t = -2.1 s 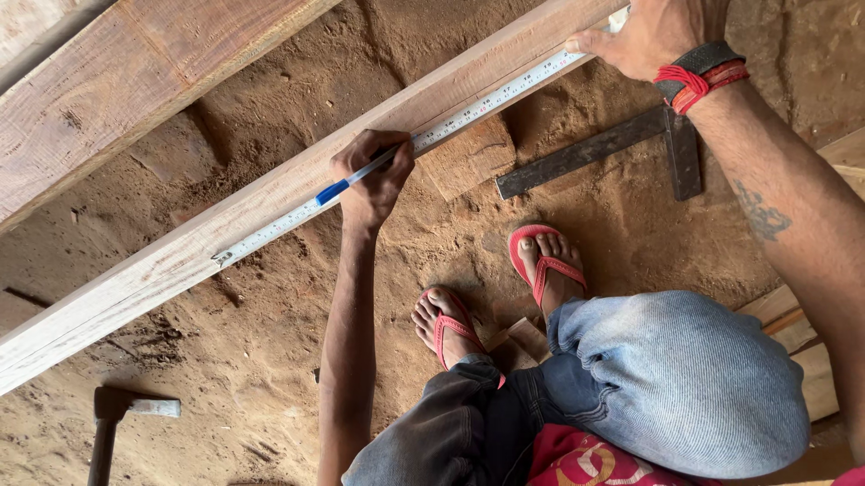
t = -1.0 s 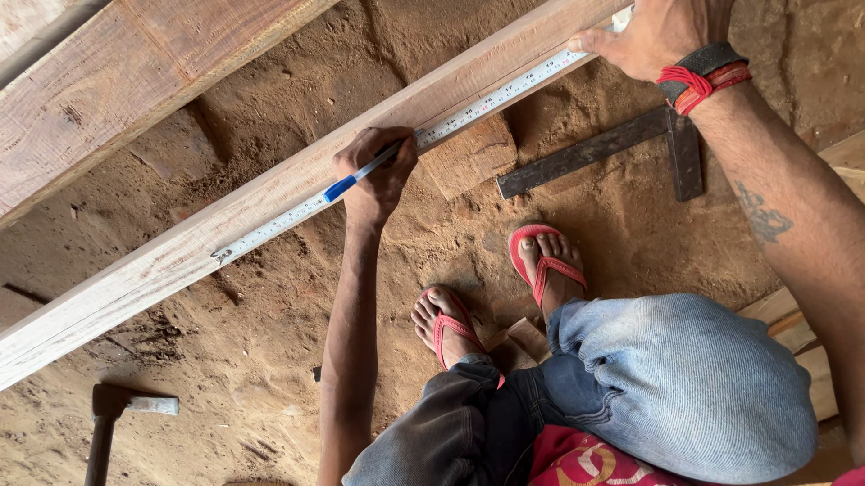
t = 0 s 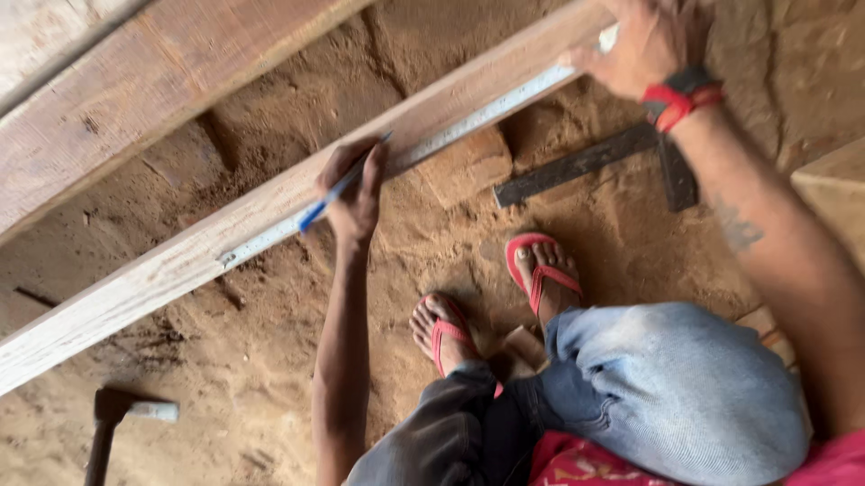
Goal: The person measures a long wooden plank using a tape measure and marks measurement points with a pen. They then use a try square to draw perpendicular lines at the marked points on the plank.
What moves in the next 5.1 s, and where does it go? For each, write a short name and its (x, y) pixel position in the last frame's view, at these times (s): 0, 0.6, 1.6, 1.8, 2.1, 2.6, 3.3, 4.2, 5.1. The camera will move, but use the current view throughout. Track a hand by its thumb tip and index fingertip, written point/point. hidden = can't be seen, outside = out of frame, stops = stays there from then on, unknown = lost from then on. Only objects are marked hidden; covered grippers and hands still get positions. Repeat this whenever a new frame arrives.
long pale wooden plank: (403, 126) (403, 126) (368, 152) (366, 151) (372, 151) (372, 151) (372, 151) (372, 151) (334, 194)
blue pen: (338, 188) (377, 292) (333, 247) (334, 246) (333, 245) (337, 242) (358, 191) (355, 205) (281, 237)
white and blue tape measure: (608, 39) (560, 193) (571, 65) (567, 63) (563, 61) (566, 63) (565, 65) (558, 78) (614, 183)
left hand: (380, 151)/(377, 143) (381, 247)/(373, 236) (340, 205)/(335, 199) (338, 206)/(337, 200) (340, 205)/(337, 200) (354, 209)/(339, 195) (395, 159)/(395, 155) (396, 178)/(392, 170) (283, 204)/(281, 187)
right hand: (574, 57)/(604, 1) (532, 186)/(547, 151) (546, 77)/(571, 60) (543, 77)/(568, 60) (541, 75)/(566, 59) (541, 76)/(570, 62) (542, 75)/(568, 61) (533, 87)/(555, 74) (593, 168)/(601, 163)

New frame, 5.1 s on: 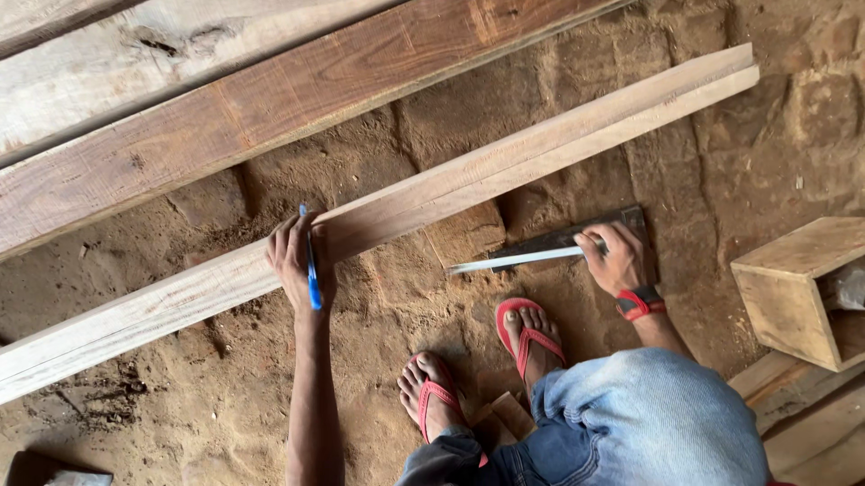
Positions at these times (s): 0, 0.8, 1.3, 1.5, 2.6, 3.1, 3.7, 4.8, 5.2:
long pale wooden plank: (378, 217) (404, 199) (416, 197) (405, 204) (390, 210) (391, 210) (391, 205) stops
blue pen: (309, 258) (314, 255) (315, 260) (317, 259) (325, 260) (323, 258) (326, 260) (415, 228) (420, 258)
white and blue tape measure: (599, 247) (601, 298) stops
dark metal try square: (568, 239) (583, 235) (563, 191) (466, 197) (457, 212) (444, 213) stops
left hand: (321, 227)/(319, 214) (319, 224)/(315, 213) (320, 229)/(316, 216) (324, 228)/(317, 217) (329, 230)/(323, 216) (329, 228)/(323, 217) (333, 227)/(326, 217) (420, 210)/(415, 194) (425, 226)/(422, 221)
right hand: (580, 238)/(586, 235) (630, 250)/(650, 235) (620, 173)/(638, 143) (500, 153)/(499, 127) (470, 170)/(476, 140) (455, 180)/(452, 138) (452, 183)/(442, 135) (449, 183)/(445, 137) (453, 186)/(448, 140)

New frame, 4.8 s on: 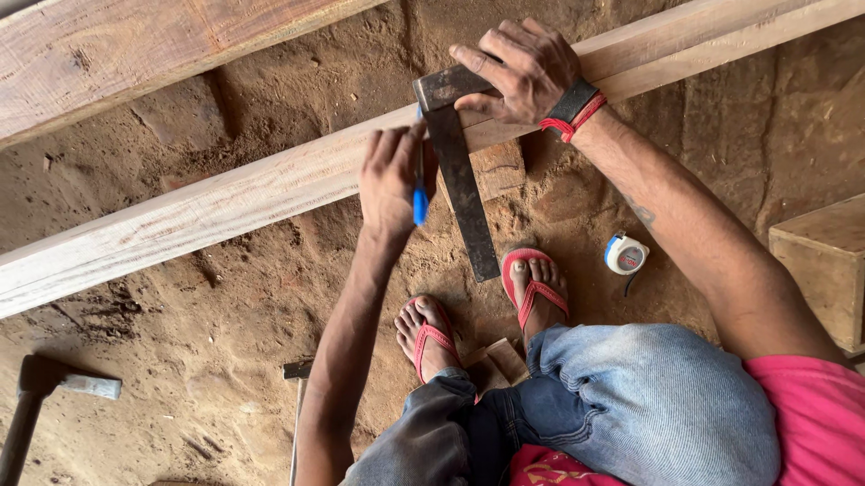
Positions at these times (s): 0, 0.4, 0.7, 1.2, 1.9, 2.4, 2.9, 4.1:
long pale wooden plank: (358, 158) (358, 158) (358, 158) (393, 153) (387, 146) (391, 144) (394, 145) (382, 148)
blue pen: (419, 166) (423, 201) (425, 192) (351, 154) (355, 153) (356, 153) (360, 155) (427, 189)
left hand: (427, 144)/(421, 124) (432, 163)/(428, 157) (431, 171)/(429, 152) (359, 144)/(355, 117) (357, 144)/(355, 121) (360, 142)/(356, 121) (377, 140)/(364, 124) (439, 169)/(431, 144)
right hand: (463, 112)/(462, 49) (467, 116)/(466, 53) (466, 117)/(464, 52) (466, 110)/(489, 66) (465, 109)/(479, 55) (466, 107)/(477, 57) stops

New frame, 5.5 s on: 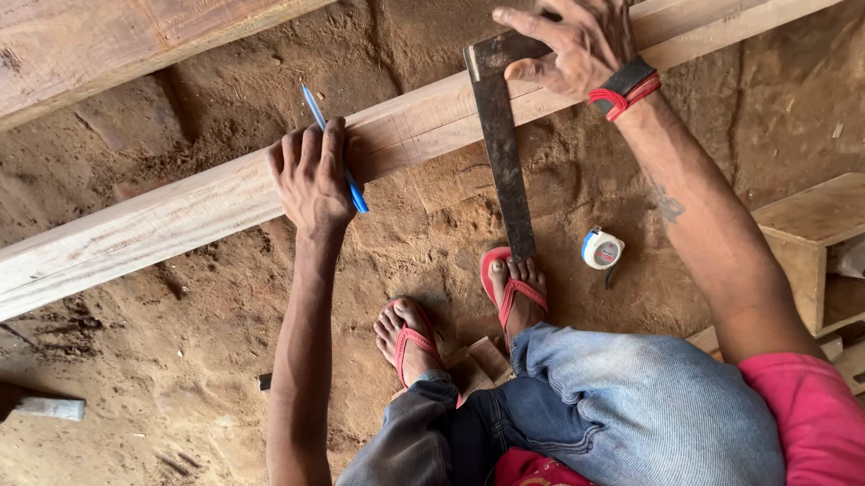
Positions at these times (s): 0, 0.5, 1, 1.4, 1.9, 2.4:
long pale wooden plank: (385, 136) (391, 130) (393, 133) (401, 132) (408, 140) (408, 140)
blue pen: (334, 149) (330, 146) (332, 149) (335, 148) (452, 128) (465, 172)
left hand: (347, 136)/(335, 120) (344, 133)/(332, 118) (347, 135)/(334, 120) (354, 133)/(338, 117) (462, 115)/(454, 87) (476, 151)/(469, 123)
right hand: (518, 82)/(510, 17) (509, 79)/(520, 30) stops

